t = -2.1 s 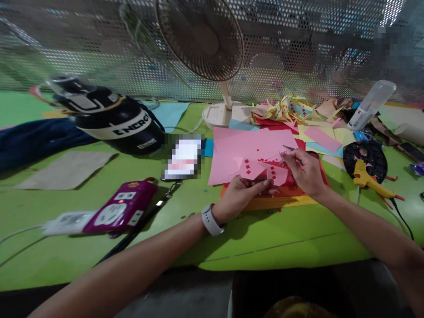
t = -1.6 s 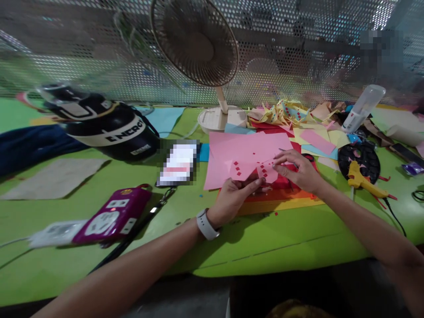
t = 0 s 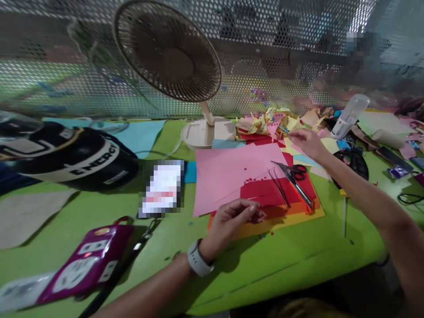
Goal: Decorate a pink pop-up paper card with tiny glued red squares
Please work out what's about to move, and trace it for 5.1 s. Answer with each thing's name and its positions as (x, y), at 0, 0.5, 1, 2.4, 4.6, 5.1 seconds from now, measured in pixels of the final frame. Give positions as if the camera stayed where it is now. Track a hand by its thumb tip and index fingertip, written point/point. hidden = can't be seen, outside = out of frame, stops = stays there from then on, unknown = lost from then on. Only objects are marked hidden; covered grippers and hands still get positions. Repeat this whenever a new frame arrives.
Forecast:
pink paper sheet: (238, 170) (238, 170) (238, 170) (239, 162) (244, 241) (243, 239)
metal tweezers: (279, 187) (279, 187) (279, 187) (279, 187) (280, 175) (277, 169)
orange utility knife: (301, 192) (301, 192) (301, 192) (301, 192) (298, 178) (293, 171)
left hand: (259, 207)/(258, 210) (274, 232)/(277, 234) (274, 233)/(278, 234) (272, 223)/(267, 193) (230, 226)/(229, 217) (232, 222)/(234, 216)
right hand: (290, 138)/(288, 137) (277, 201)/(275, 187) (288, 194)/(289, 195) (260, 142)/(264, 144) (279, 215)/(270, 187) (286, 195)/(272, 178)

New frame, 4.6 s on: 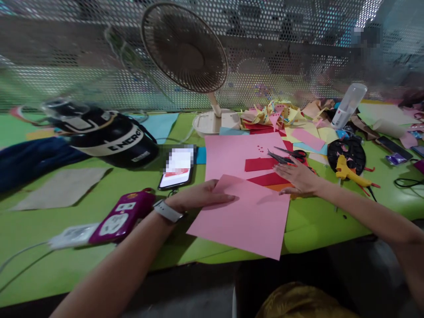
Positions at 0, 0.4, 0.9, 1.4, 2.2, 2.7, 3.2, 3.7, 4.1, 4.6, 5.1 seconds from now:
pink paper sheet: (245, 214) (244, 209) (257, 194) (262, 182) (262, 181) (262, 178) (261, 177) (261, 177) (260, 179) stops
left hand: (234, 199)/(233, 194) (235, 193)/(237, 191) (248, 182)/(244, 179) (267, 202)/(261, 206) (259, 186)/(254, 191) (257, 206)/(264, 183) (260, 207)/(267, 187) (262, 210)/(266, 188) (256, 211)/(265, 187) stops
right hand: (278, 195)/(271, 172) (284, 178)/(272, 162) (294, 191)/(281, 194) (289, 187)/(283, 186) (280, 223)/(268, 189) (280, 223)/(269, 191) (277, 218)/(270, 189) (277, 217)/(270, 189) (274, 217)/(267, 189) stops

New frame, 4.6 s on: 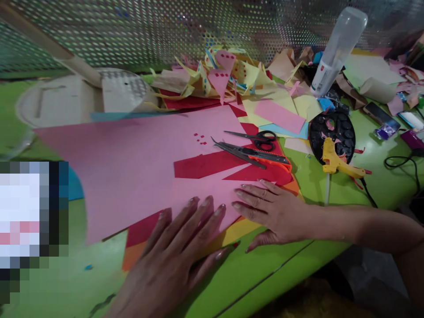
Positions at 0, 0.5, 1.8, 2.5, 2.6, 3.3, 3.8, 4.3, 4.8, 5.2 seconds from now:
pink paper sheet: (213, 198) (213, 198) (222, 195) (217, 195) (217, 195) (207, 205) (214, 206) (221, 181) (212, 181) (225, 173)
left hand: (218, 245)/(224, 211) (218, 245)/(224, 210) (231, 248)/(228, 207) (245, 249)/(240, 202) (252, 252)/(244, 200) (249, 285)/(236, 216) outside/(189, 263) (148, 298)/(169, 247) (199, 219)/(203, 204) (217, 208)/(219, 196)
right hand: (246, 252)/(233, 205) (247, 254)/(233, 206) (252, 254)/(239, 204) (252, 245)/(239, 200) (252, 245)/(239, 200) (257, 242)/(245, 192) (257, 207)/(263, 173) (263, 190)/(272, 181) (269, 207)/(282, 182) (257, 183)/(260, 165)

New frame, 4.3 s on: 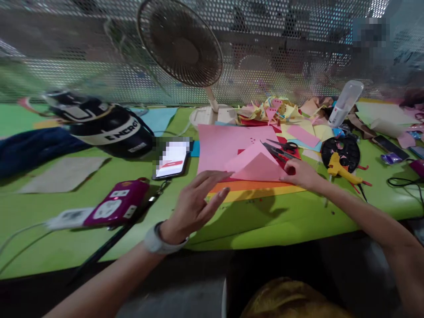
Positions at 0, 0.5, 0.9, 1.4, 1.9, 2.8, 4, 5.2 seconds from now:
pink paper sheet: (256, 165) (259, 153) (265, 150) (271, 156) (272, 161) (271, 156) (264, 170) (260, 168)
left hand: (226, 189)/(234, 178) (251, 165)/(250, 166) (259, 164)/(258, 165) (254, 159)/(252, 162) (253, 163)/(251, 164) (248, 163)/(248, 161) (236, 188)/(246, 186) (243, 169)/(241, 160)
right hand: (279, 178)/(287, 174) (282, 174)/(292, 168) (279, 156)/(281, 153) (283, 151)/(282, 150) (283, 157)/(282, 156) (291, 150)/(289, 147) (278, 183)/(276, 181) (275, 170)/(281, 172)

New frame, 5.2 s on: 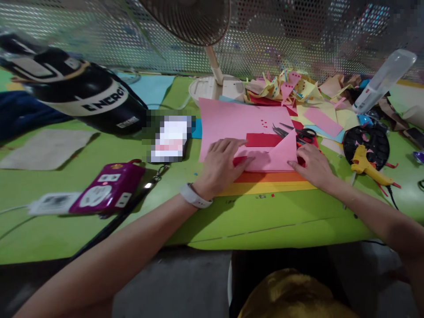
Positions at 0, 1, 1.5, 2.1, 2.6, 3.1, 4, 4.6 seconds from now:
pink paper sheet: (273, 157) (282, 155) (281, 154) (277, 159) (286, 153) (276, 157) (275, 150) (276, 152)
left hand: (254, 158)/(252, 147) (271, 202)/(280, 169) (272, 203)/(281, 168) (244, 205)/(258, 170) (283, 157)/(267, 163) (257, 159)/(250, 158) (266, 160)/(250, 166) (268, 164)/(249, 167)
right hand: (289, 161)/(296, 163) (291, 162)/(285, 150) (284, 205)/(278, 168) (296, 199)/(288, 166) (296, 197)/(288, 166) (296, 197)/(288, 163) (285, 191)/(278, 159) (284, 192)/(277, 160)

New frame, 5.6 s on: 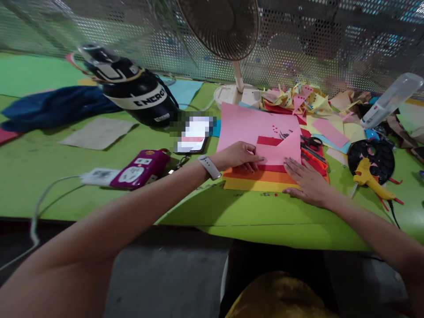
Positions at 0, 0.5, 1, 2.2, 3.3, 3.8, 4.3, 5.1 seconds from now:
pink paper sheet: (282, 152) (282, 154) (280, 154) (284, 151) (294, 145) (305, 166) (303, 177) (305, 179)
left hand: (269, 163)/(257, 162) (269, 160)/(258, 165) (269, 164)/(257, 169) (257, 160)/(258, 162) (288, 111)/(283, 96) (299, 161)/(290, 167) (297, 175)/(290, 181) (299, 180)/(291, 183)
right hand: (283, 191)/(281, 162) (283, 192)/(281, 162) (283, 191)/(280, 164) (294, 169)/(305, 138) (316, 154)/(311, 157) (314, 155)/(306, 156) (308, 160)/(311, 161) (308, 161)/(311, 162)

